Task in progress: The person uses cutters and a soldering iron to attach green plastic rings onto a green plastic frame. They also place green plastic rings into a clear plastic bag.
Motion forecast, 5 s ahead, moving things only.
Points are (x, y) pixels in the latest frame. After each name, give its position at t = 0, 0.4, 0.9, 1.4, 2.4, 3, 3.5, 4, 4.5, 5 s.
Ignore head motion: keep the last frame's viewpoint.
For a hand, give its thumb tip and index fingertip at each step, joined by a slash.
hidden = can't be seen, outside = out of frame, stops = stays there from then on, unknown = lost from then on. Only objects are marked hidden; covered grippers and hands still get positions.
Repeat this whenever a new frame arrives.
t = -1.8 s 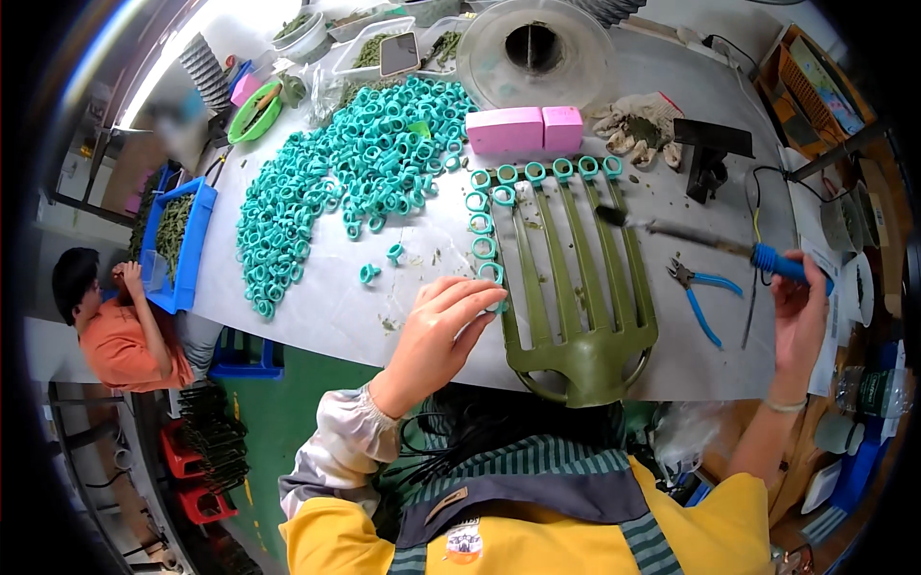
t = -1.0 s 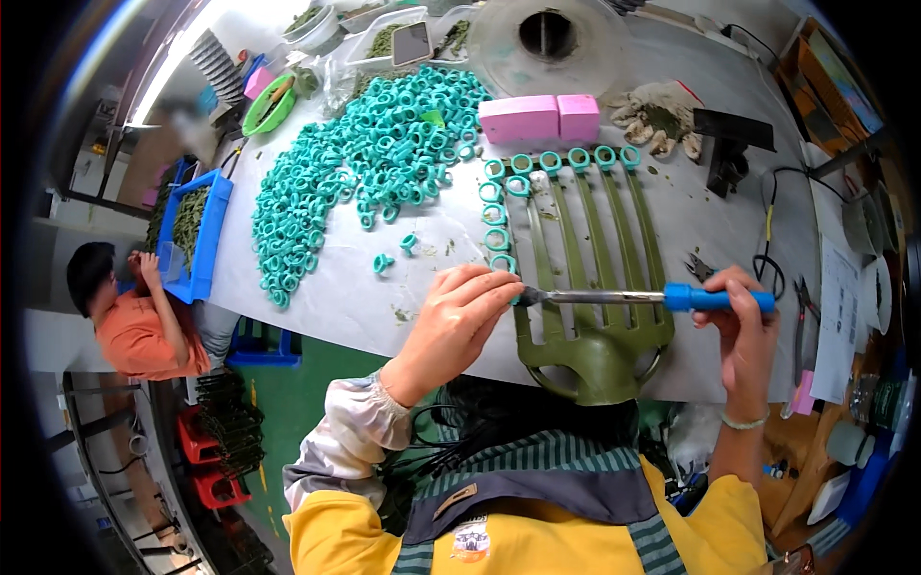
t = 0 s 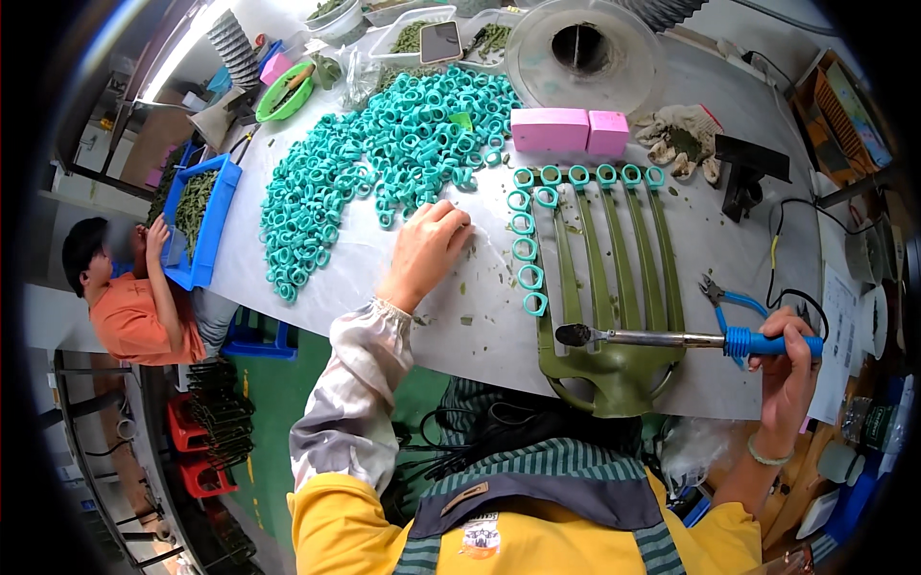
blue-handled soldering iron: (694, 341) (692, 340) (684, 340) (682, 335) (715, 299) (705, 283) (709, 280) (703, 273) (675, 247) (687, 264)
teal plastic ring: hidden (443, 256) (528, 335) (542, 334) stops
teal plastic ring: (435, 244) (435, 244) (435, 244) (435, 244) (435, 244) (455, 246) (453, 254) (467, 234) (554, 223) (552, 224)
left hand: (466, 229)/(467, 222) (452, 264)/(459, 248) (519, 348)/(542, 327) (527, 346)/(549, 325) (424, 252)/(426, 243) (451, 261)/(460, 233) (464, 268)/(458, 228) (475, 247)/(481, 224) (552, 236)/(564, 213) (548, 237)/(562, 216)
right hand: (792, 327)/(773, 336) (790, 327)/(771, 336) (778, 330)/(759, 335) (768, 317)/(751, 324) (816, 289)/(799, 298) (803, 275)/(785, 279) (804, 279)/(787, 281) (794, 277)/(777, 277) (751, 249)/(732, 251) (770, 258)/(753, 262)

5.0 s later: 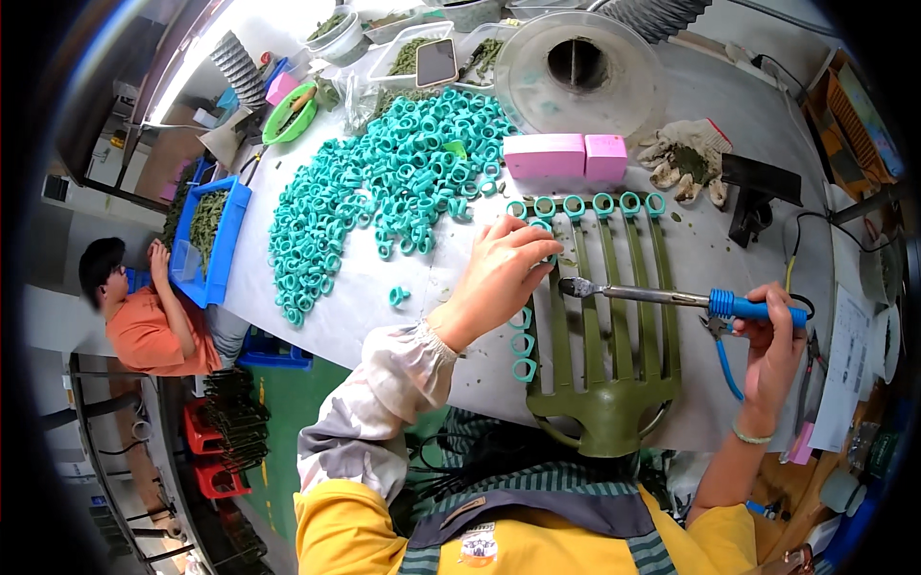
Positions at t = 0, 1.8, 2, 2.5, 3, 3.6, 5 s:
blue-handled soldering iron: (686, 299) (701, 309) (704, 306) (710, 299) (695, 275) (711, 290) (715, 273)
teal plastic ring: hidden (370, 251) (405, 252) (475, 248) (571, 237) (575, 228) (575, 228)
left hand: (544, 270)/(558, 248) (356, 247)/(370, 235) (398, 249)/(411, 240) (477, 255)/(488, 234) (566, 243)/(580, 218) (541, 215)/(544, 193) (597, 243)/(611, 222)
right hand: (776, 295)/(757, 298) (798, 313)/(782, 313) (800, 315)/(784, 313) (798, 311)/(781, 309) (773, 286)/(755, 284) (796, 299)/(782, 297) (781, 286)/(763, 284)

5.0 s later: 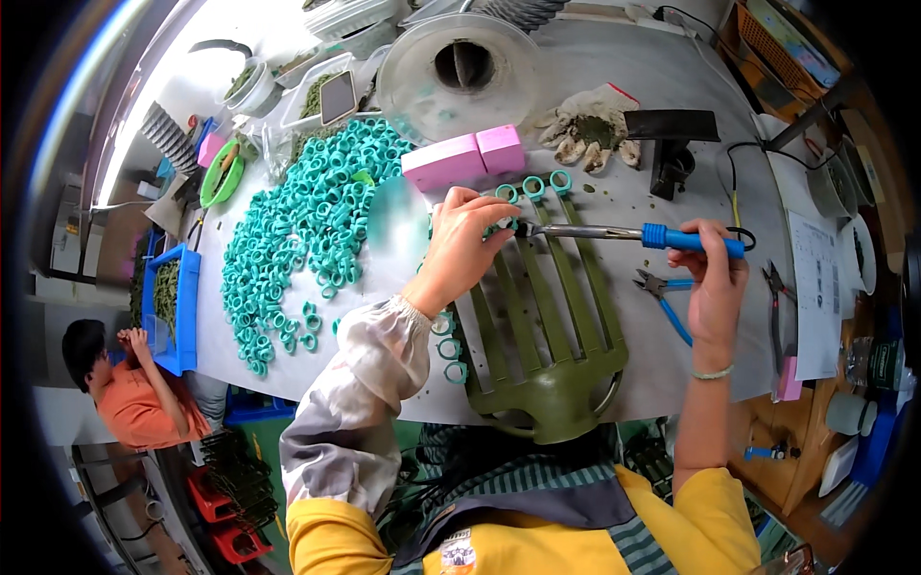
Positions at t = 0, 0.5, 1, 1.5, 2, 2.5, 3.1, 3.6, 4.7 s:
blue-handled soldering iron: (630, 234) (653, 260) (650, 267) (664, 253) (647, 227) (673, 261) (689, 257) (676, 230) (691, 269)
teal plastic ring: hidden hidden (315, 314) (453, 246) (532, 216) stops
teal plastic ring: hidden hidden hidden hidden hidden hidden (417, 236) (564, 208) (556, 206)
left hand: (508, 237)/(516, 212) (427, 223)/(423, 204) (327, 313)/(314, 300) (461, 257)/(467, 227) (526, 228)/(541, 204) (317, 252)/(320, 244) (423, 248)/(427, 225) (562, 217)/(571, 196) (286, 306)/(291, 299)
right hand: (707, 227)/(687, 231) (746, 246)/(731, 246) (751, 253)/(734, 257) (756, 248)/(741, 249) (723, 224)/(705, 229) (768, 253)/(750, 257) (776, 259)/(762, 256) (746, 232)/(727, 239) (784, 268)/(767, 269)

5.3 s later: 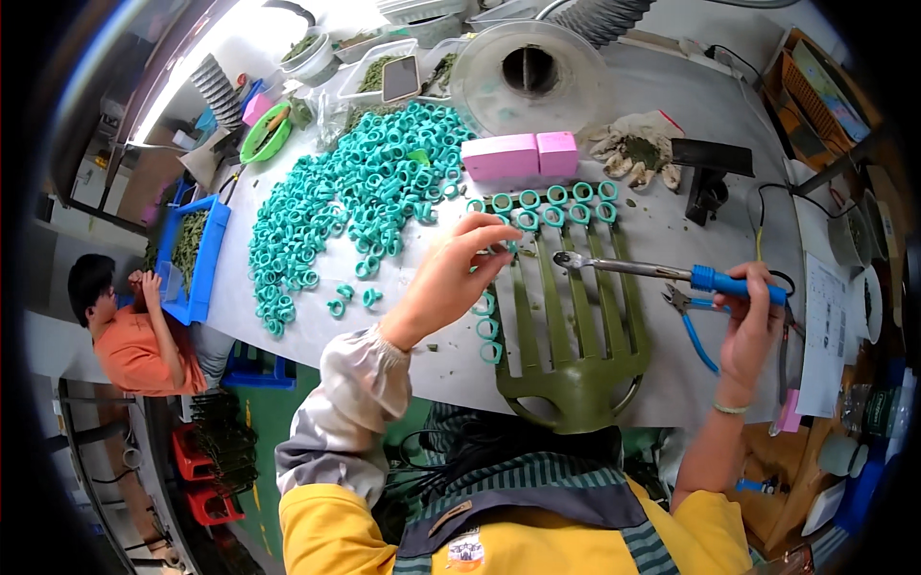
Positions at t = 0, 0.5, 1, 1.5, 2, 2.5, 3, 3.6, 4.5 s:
blue-handled soldering iron: (672, 273) (650, 261) (672, 288) (694, 284) (671, 264) (693, 292) (697, 296) (704, 295) (712, 288)
teal plastic ring: (508, 246) (533, 246) stops
teal plastic ring: hidden hidden hidden (507, 245) (552, 242) (560, 238) stops
teal plastic ring: hidden hidden hidden hidden hidden hidden hidden (398, 217) (585, 239)
left hand: (505, 258)/(518, 238) (527, 257)/(538, 235) (357, 257)/(340, 255) (506, 255)/(513, 232) (555, 254)/(567, 232) (348, 226)/(340, 212) (318, 262)/(312, 260) (401, 230)/(404, 207) (589, 248)/(599, 224)
right hand: (755, 273)/(741, 275) (722, 259)/(706, 268) (767, 281)/(749, 289) (774, 288)/(760, 289) (746, 269)/(728, 273) (783, 289)/(765, 298) (790, 295)/(773, 300) stops

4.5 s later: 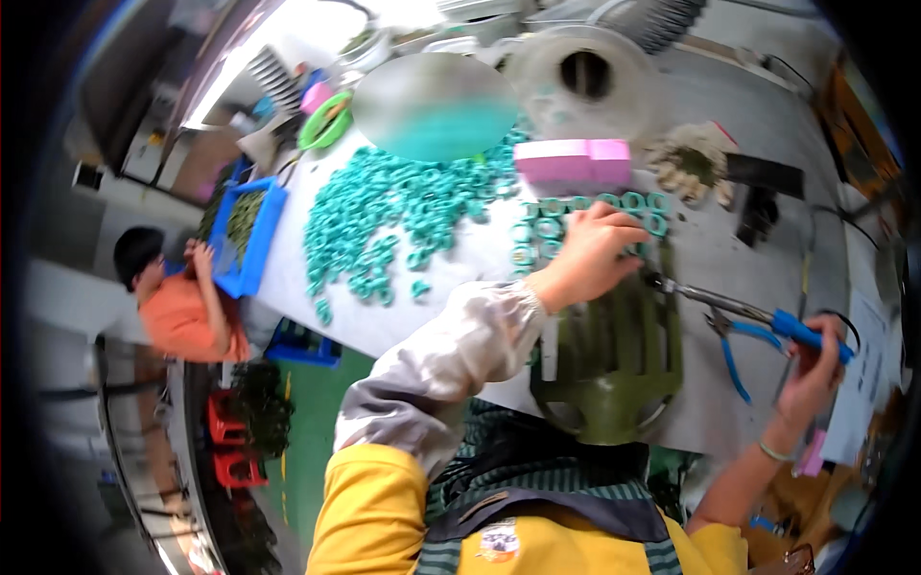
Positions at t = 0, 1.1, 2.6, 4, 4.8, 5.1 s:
blue-handled soldering iron: (753, 312) (763, 330) (758, 330) (685, 310) (688, 326) (692, 325)
teal plastic ring: hidden (478, 227) (660, 248) stops
left hand: (636, 259)/(647, 235) (474, 223)/(485, 215) (405, 210)/(408, 205) (537, 288)/(549, 262) (393, 247)/(386, 237) (391, 255)/(389, 241)
right hand: (832, 331)/(816, 333) (842, 351)/(827, 351) (839, 345)/(822, 351) (772, 313)/(753, 321) (786, 316)/(765, 328) (790, 321)/(770, 331)

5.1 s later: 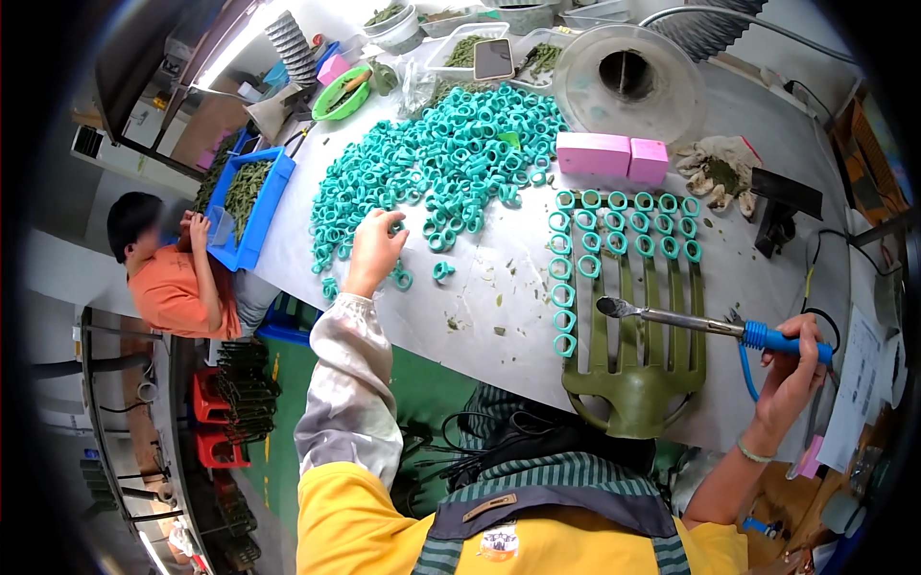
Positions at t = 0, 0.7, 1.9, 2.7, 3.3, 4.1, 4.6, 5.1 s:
blue-handled soldering iron: (718, 326) (729, 314) (747, 338) (737, 316) (750, 342) (769, 336) (762, 327) (765, 348)
teal plastic ring: (396, 227) (620, 273) stops
teal plastic ring: hidden hidden (461, 215) (630, 274) (641, 268) stops
teal plastic ring: hidden hidden hidden hidden (396, 271) (652, 274) (659, 272) (665, 269)
left hand: (406, 235)/(405, 221) (610, 284)/(628, 262) (468, 225)/(472, 209) (630, 283)/(647, 263) (408, 279)/(395, 268) (647, 288)/(667, 265) (652, 287)/(674, 268) (396, 250)/(393, 227)
right hand: (807, 329)/(788, 337) (798, 323)/(781, 329) (829, 348)/(814, 350) (805, 329)/(789, 334) (830, 352)/(813, 361) (836, 353)/(821, 353) (828, 344)/(813, 347) (841, 362)/(825, 368)

